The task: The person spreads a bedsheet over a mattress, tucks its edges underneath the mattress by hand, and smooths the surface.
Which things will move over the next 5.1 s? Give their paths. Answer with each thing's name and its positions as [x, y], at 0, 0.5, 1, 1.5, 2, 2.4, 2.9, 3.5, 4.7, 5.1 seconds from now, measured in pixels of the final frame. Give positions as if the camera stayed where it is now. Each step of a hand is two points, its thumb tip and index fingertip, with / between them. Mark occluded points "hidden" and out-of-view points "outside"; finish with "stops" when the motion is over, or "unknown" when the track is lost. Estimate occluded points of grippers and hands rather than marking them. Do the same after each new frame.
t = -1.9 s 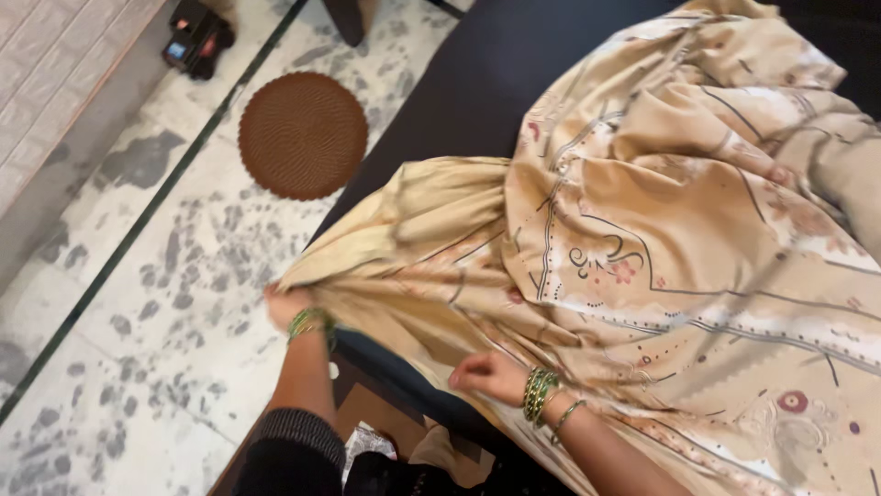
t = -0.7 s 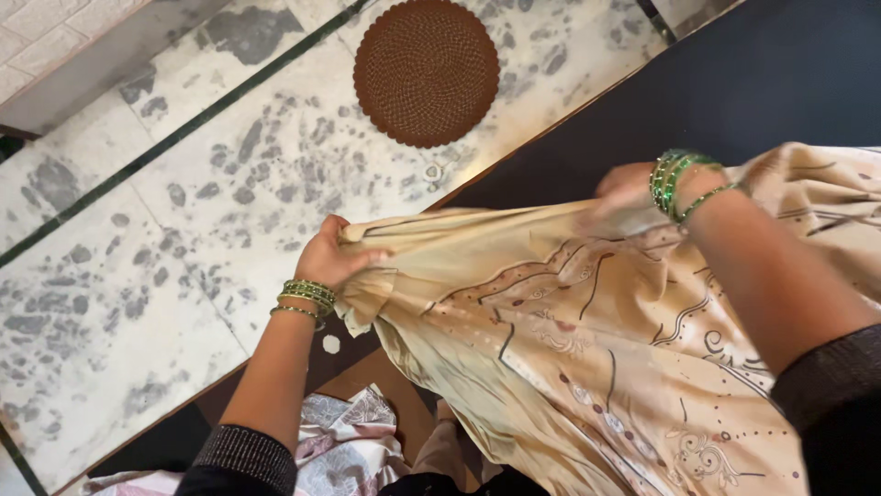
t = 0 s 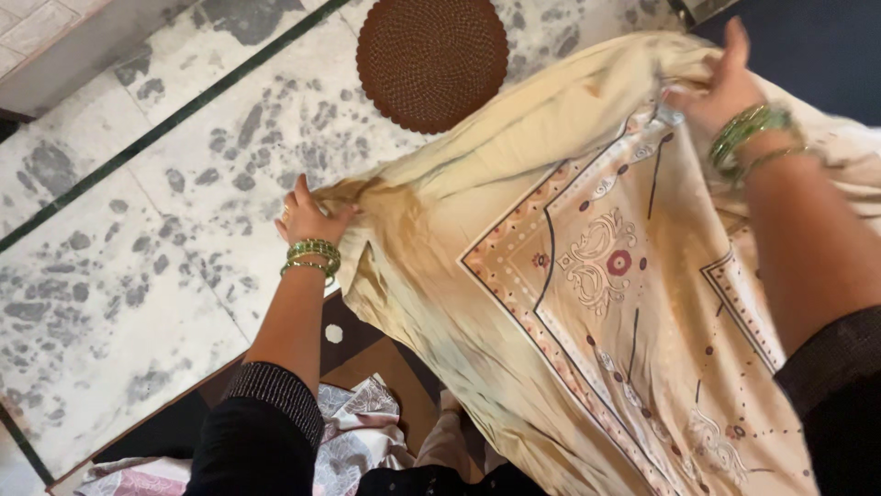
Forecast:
beige patterned bedsheet: [606, 262] [732, 311] [773, 425] outside outside outside outside outside outside outside
left hand: [353, 210]/[300, 177] [418, 320]/[429, 336] [432, 334]/[433, 341] [392, 334]/[375, 333] [355, 340]/[322, 334] [529, 396]/[518, 375] outside outside outside outside
right hand: [669, 98]/[740, 22] [732, 450]/[763, 453] outside outside outside outside outside outside outside outside

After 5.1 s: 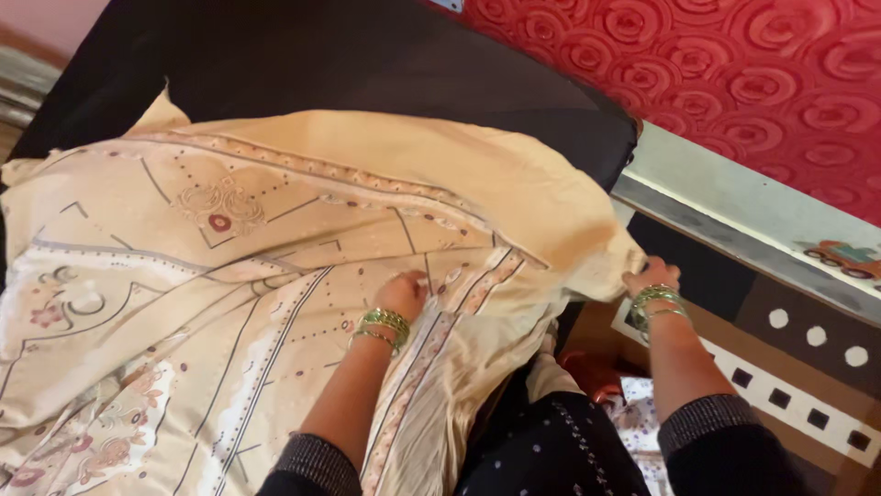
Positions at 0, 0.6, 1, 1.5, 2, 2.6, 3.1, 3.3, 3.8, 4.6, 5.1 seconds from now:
beige patterned bedsheet: [282, 296] [340, 223] [388, 182] [451, 168] [480, 155] [474, 167] [468, 161] [435, 135] [394, 132] [394, 105] [402, 105]
left hand: [427, 293]/[425, 281] [493, 177]/[514, 136] [503, 142]/[494, 136] [470, 16]/[460, 16] [482, 10]/[463, 14] [489, 56]/[483, 39] [502, 59]/[495, 42] [504, 66]/[495, 49] [493, 47]/[485, 40] outside outside
right hand: [624, 274]/[654, 257] [592, 168]/[599, 159] [643, 138]/[642, 126] [701, 111]/[705, 107] [715, 97]/[710, 97] [699, 126]/[712, 119] [648, 124]/[680, 116] [601, 98]/[626, 78] [523, 60]/[539, 36] [520, 56]/[535, 18] [520, 51]/[536, 16]

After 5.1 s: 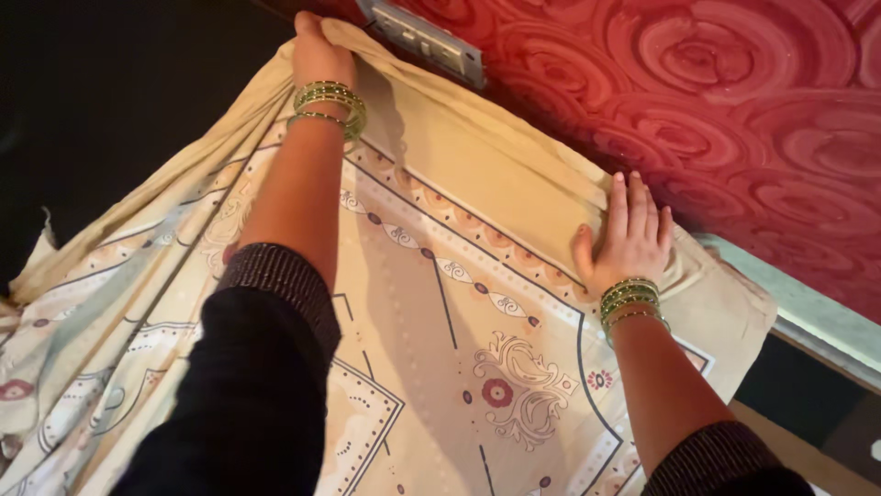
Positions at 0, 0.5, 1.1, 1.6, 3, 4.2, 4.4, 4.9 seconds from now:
beige patterned bedsheet: [385, 289] [408, 277] [417, 287] [426, 288] outside outside outside outside
left hand: [328, 48]/[318, 25] [387, 88]/[342, 20] [511, 139]/[497, 139] [510, 131]/[480, 135] outside outside outside outside
right hand: [585, 229]/[622, 176] [637, 207]/[655, 180] [679, 253]/[677, 246] [693, 275]/[693, 281] [521, 411]/[543, 363] outside outside outside

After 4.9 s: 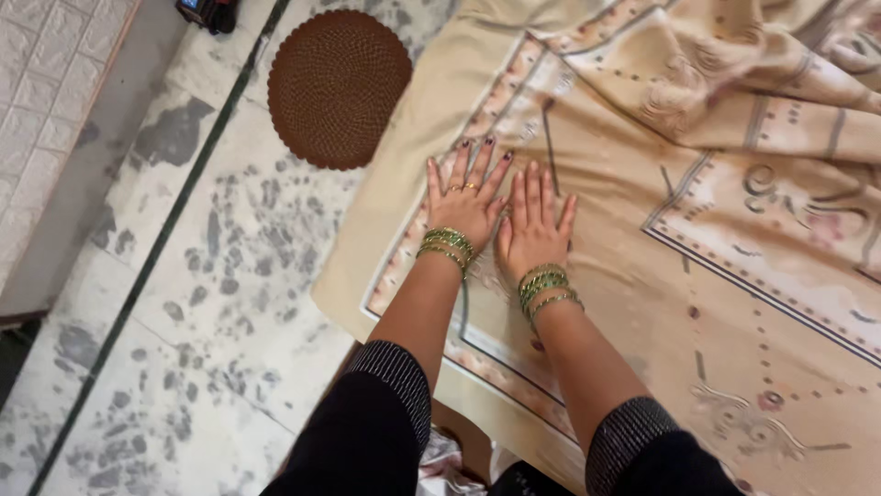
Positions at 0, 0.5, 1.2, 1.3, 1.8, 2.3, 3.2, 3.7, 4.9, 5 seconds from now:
beige patterned bedsheet: [633, 234] [612, 139] [575, 97] [608, 82] [759, 60] outside outside outside outside hidden
left hand: [501, 199]/[504, 159] [470, 93]/[474, 50] outside outside outside outside outside outside outside outside
right hand: [506, 222]/[522, 173] [468, 94]/[490, 46] [501, 31]/[543, 25] [503, 31]/[543, 28] [510, 30]/[541, 36] outside outside outside outside outside

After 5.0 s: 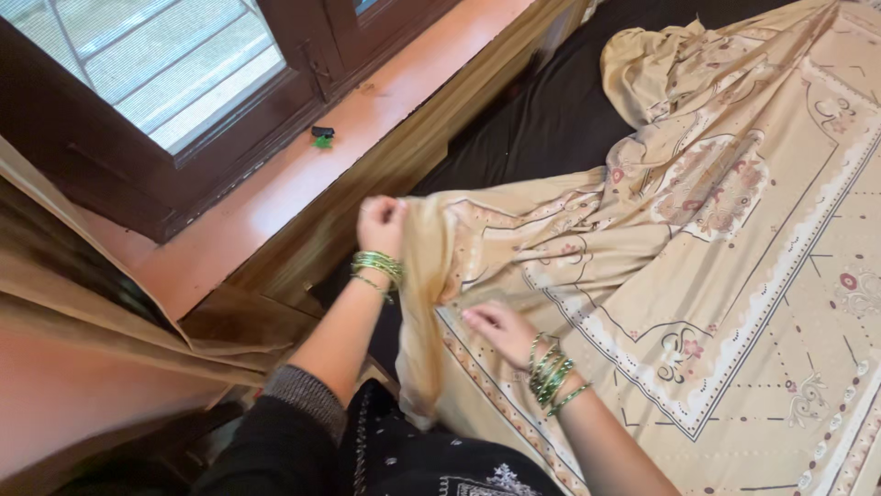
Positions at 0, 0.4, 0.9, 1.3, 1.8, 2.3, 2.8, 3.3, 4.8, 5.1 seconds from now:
beige patterned bedsheet: [681, 262] [633, 256] [560, 255] [534, 242] [511, 250] [496, 269] [483, 274] [486, 280] [472, 261] [479, 248]
left hand: [405, 204]/[400, 211] [382, 322]/[377, 316] [402, 268]/[396, 235] [383, 275]/[380, 274] [399, 270]/[374, 224] [344, 264]/[337, 252] [324, 265]/[326, 253] [325, 273]/[325, 258] [328, 289]/[321, 297] [325, 288]/[320, 302]
right hand: [468, 320]/[465, 314] [492, 282]/[488, 280] [458, 264]/[458, 258] [450, 260]/[432, 222] [408, 203]/[406, 197] [445, 209]/[441, 199] [432, 239]/[436, 212] [442, 232]/[439, 210] [428, 189]/[424, 174] [423, 192]/[424, 180]

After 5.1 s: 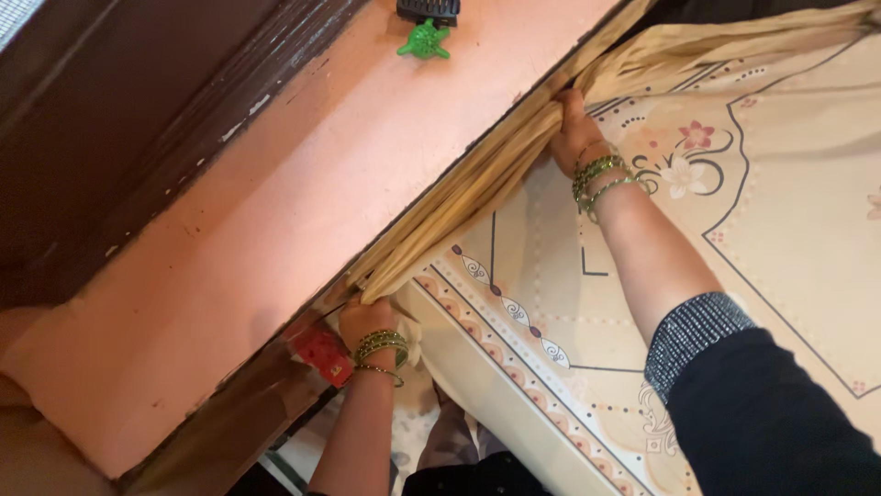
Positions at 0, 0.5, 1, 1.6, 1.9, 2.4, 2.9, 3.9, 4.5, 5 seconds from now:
beige patterned bedsheet: [661, 255] [657, 238] [646, 242] [614, 250] [589, 255] [626, 261] [669, 313] [663, 410] [645, 397] [631, 413]
left hand: [384, 284]/[376, 298] [396, 296]/[395, 282] [385, 278]/[391, 274] [420, 359]/[440, 366] [387, 355]/[410, 362] [341, 362]/[366, 357] [354, 348]/[354, 359] [414, 339]/[406, 321] [422, 294]/[414, 309] [399, 304]/[425, 294]
right hand: [557, 124]/[560, 99] [535, 182]/[569, 129] [513, 181]/[513, 156] [494, 155]/[492, 126] [487, 149]/[492, 131] [491, 272]/[502, 225] [545, 392]/[533, 377] [530, 467]/[517, 454] [535, 462]/[529, 448] [573, 482]/[557, 449]

